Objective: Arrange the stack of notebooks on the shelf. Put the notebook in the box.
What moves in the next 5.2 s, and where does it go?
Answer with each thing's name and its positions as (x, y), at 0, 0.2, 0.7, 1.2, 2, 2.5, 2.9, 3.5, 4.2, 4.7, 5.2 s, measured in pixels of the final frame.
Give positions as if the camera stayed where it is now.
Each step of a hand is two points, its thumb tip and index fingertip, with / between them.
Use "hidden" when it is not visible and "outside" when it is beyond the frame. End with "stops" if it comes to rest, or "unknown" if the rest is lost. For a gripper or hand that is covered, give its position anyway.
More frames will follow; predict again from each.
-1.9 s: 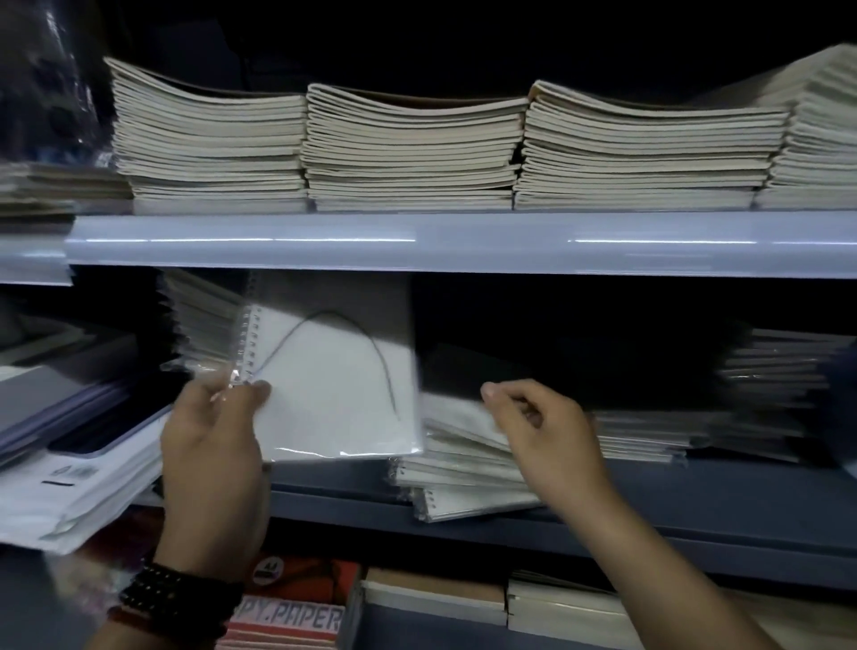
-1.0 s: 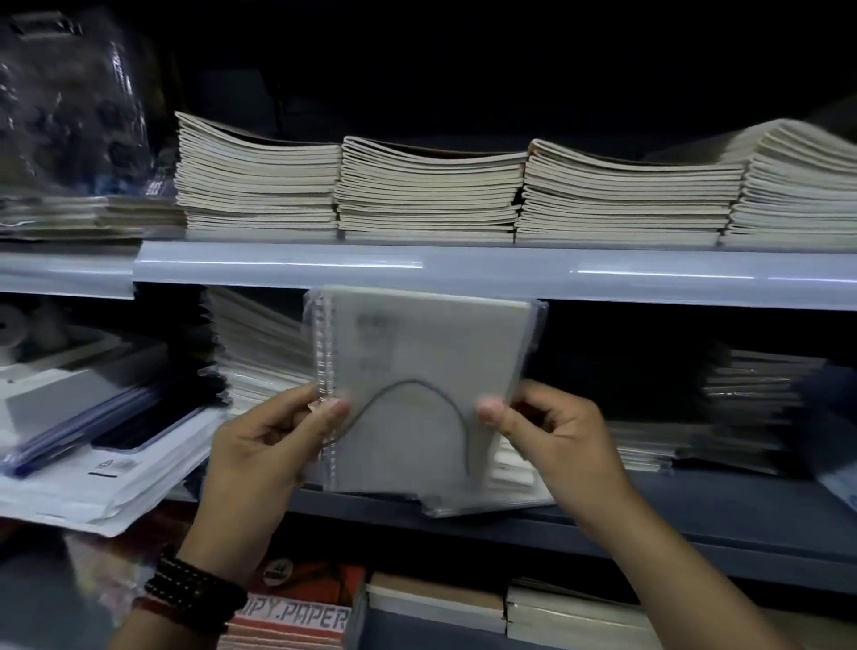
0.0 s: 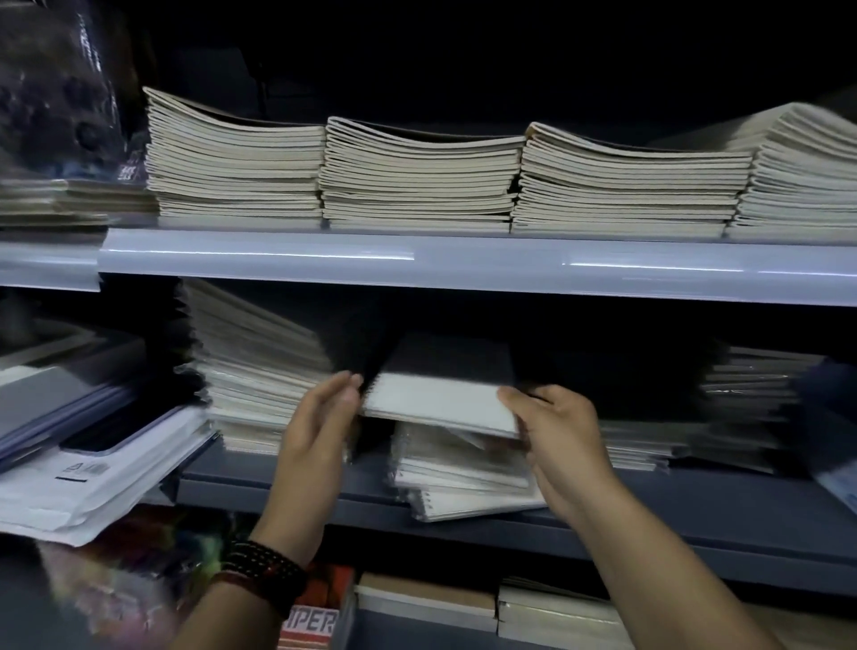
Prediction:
large spiral notebook with elastic band: (445, 386) (451, 397) (478, 399) (458, 389) (456, 374) (456, 374) (456, 374) (456, 374) hidden hidden hidden
stack of wrapped spiral notebooks: (462, 469) (462, 469) (474, 474) (451, 447) (443, 423) stops
left hand: (350, 391)/(356, 372) (406, 402)/(383, 376) (463, 442)/(433, 398) (444, 496)/(417, 401) (434, 433)/(419, 407) (604, 442)/(584, 419) (627, 425)/(571, 442) (566, 419)/(573, 452) (711, 365)/(674, 328) unknown
right hand: (499, 392)/(504, 399) (505, 406)/(521, 438) (493, 405)/(527, 410) (484, 480)/(493, 390) (496, 433)/(521, 396) (688, 419)/(709, 420) (681, 426)/(698, 441) (680, 418)/(682, 445) (759, 384)/(752, 370) unknown

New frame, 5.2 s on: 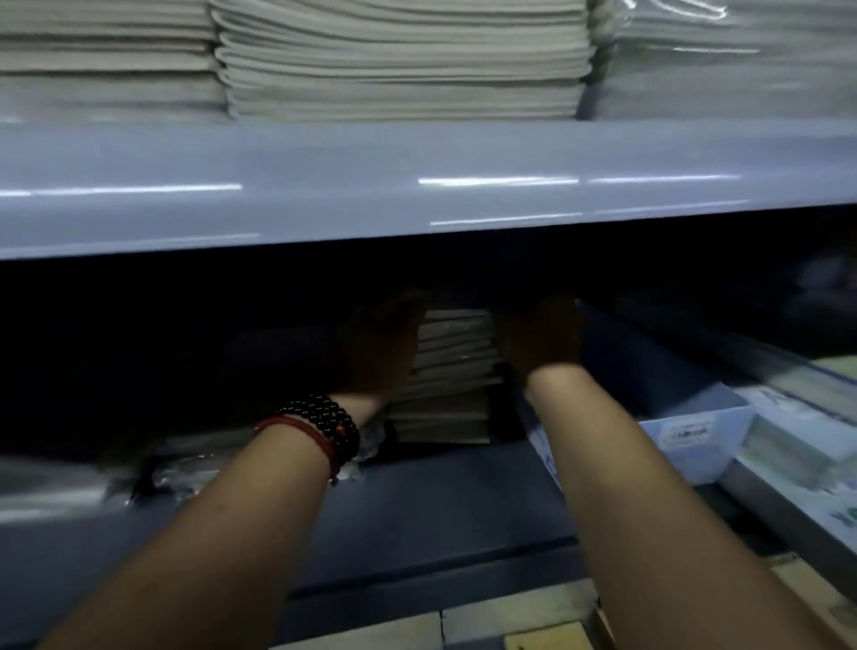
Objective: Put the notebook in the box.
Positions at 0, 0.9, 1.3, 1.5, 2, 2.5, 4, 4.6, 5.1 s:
small wrapped spiral notebook: (455, 303) (461, 442) (454, 441) (437, 457) (476, 355) (629, 353) hidden hidden hidden
left hand: (423, 288)/(437, 307) (410, 453)/(412, 428) (402, 451)/(410, 427) (401, 469)/(395, 438) (377, 434)/(378, 419) (563, 381)/(570, 390) (630, 473)/(592, 449) (512, 371)/(501, 394) unknown
right hand: (502, 299)/(515, 303) (517, 463)/(513, 413) (517, 424)/(508, 410) (502, 421)/(488, 405) (548, 388)/(545, 376) (699, 359)/(716, 377) (672, 406)/(655, 414) (628, 378)/(669, 411) unknown

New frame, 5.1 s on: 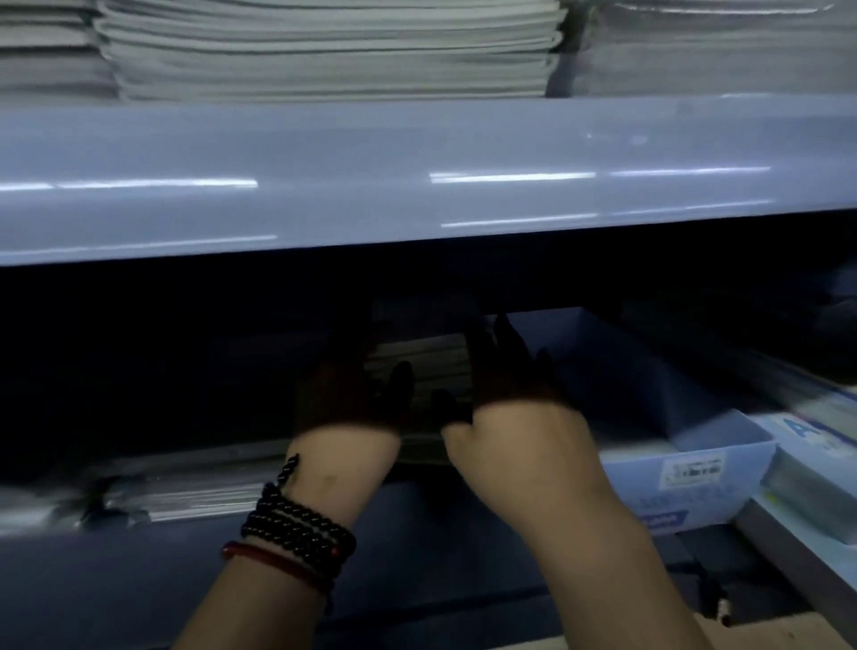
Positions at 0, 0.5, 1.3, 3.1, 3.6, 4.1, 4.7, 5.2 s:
small wrapped spiral notebook: (422, 327) (422, 334) (505, 337) hidden hidden hidden hidden hidden
small wrapped spiral notebook: hidden hidden hidden (422, 329) (413, 343) (403, 357) (403, 353) (429, 458)

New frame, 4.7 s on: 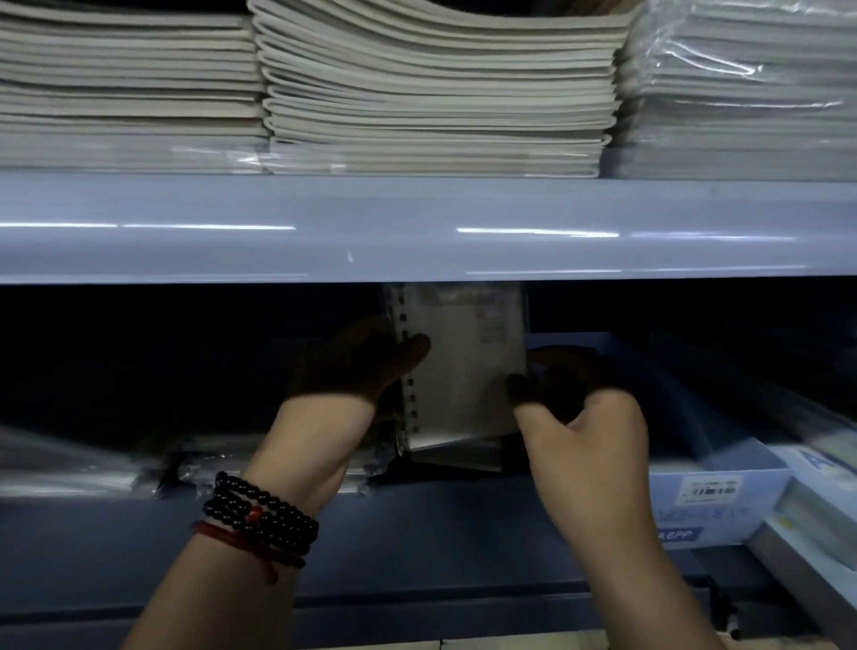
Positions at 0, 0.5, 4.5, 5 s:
small wrapped spiral notebook: (459, 365) (482, 455) hidden hidden
small wrapped spiral notebook: hidden hidden (431, 335) (441, 472)
left hand: (430, 343)/(421, 340) (434, 446)/(437, 426) (399, 364)/(395, 361) (419, 534)/(424, 473)
right hand: (513, 379)/(520, 398) (540, 403)/(556, 440) (470, 344)/(473, 338) (512, 495)/(549, 450)

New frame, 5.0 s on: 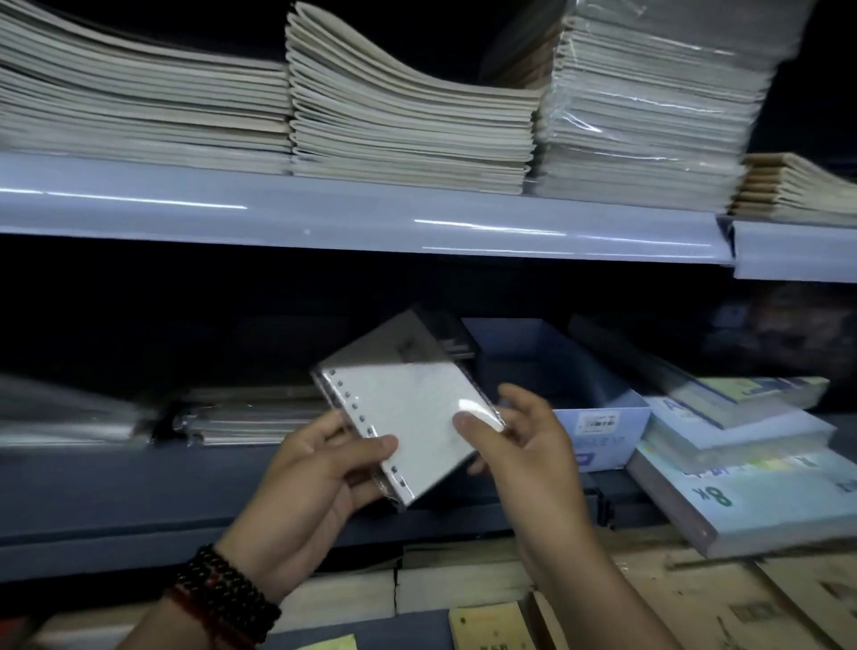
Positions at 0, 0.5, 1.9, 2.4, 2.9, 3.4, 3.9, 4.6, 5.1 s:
small wrapped spiral notebook: (410, 406) (424, 423) (390, 423) (395, 427) (514, 379) (577, 378) hidden hidden hidden
small wrapped spiral notebook: hidden (426, 331) (426, 331) (426, 331) hidden hidden hidden (415, 314) (415, 407)
left hand: (392, 449)/(396, 410) (352, 436)/(360, 429) (363, 461)/(372, 445) (328, 431)/(334, 415) (448, 379)/(448, 382) (517, 369)/(518, 374) (422, 339)/(422, 335) (386, 332)/(389, 343) (365, 432)/(372, 416)
right hand: (461, 419)/(489, 389) (478, 446)/(472, 433) (428, 482)/(426, 460) (446, 466)/(450, 418) (583, 381)/(586, 375) (639, 385)/(663, 399) (589, 370)/(604, 399) (460, 339)/(459, 330) (467, 422)/(476, 397)

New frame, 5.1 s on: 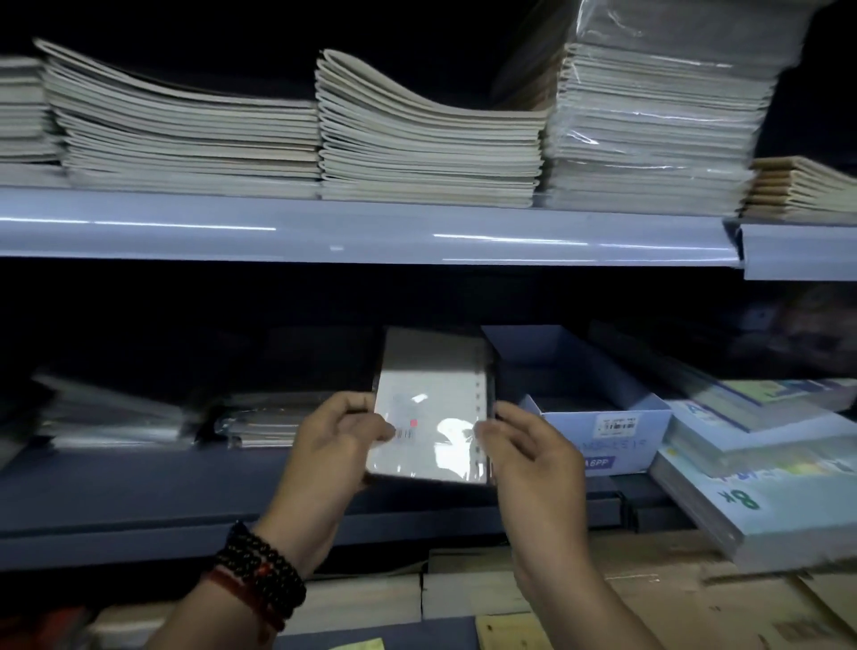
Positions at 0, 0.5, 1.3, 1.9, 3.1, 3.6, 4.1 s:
small wrapped spiral notebook: (433, 406) (434, 433) (441, 424) (465, 389) (551, 367) hidden hidden
left hand: (387, 431)/(393, 417) (385, 435)/(389, 415) (379, 429)/(388, 409) (388, 434)/(385, 416) (511, 352)/(512, 360) unknown
right hand: (483, 422)/(491, 399) (487, 437)/(490, 423) (478, 445)/(471, 440) (524, 426)/(534, 391) (590, 346)/(600, 331) unknown

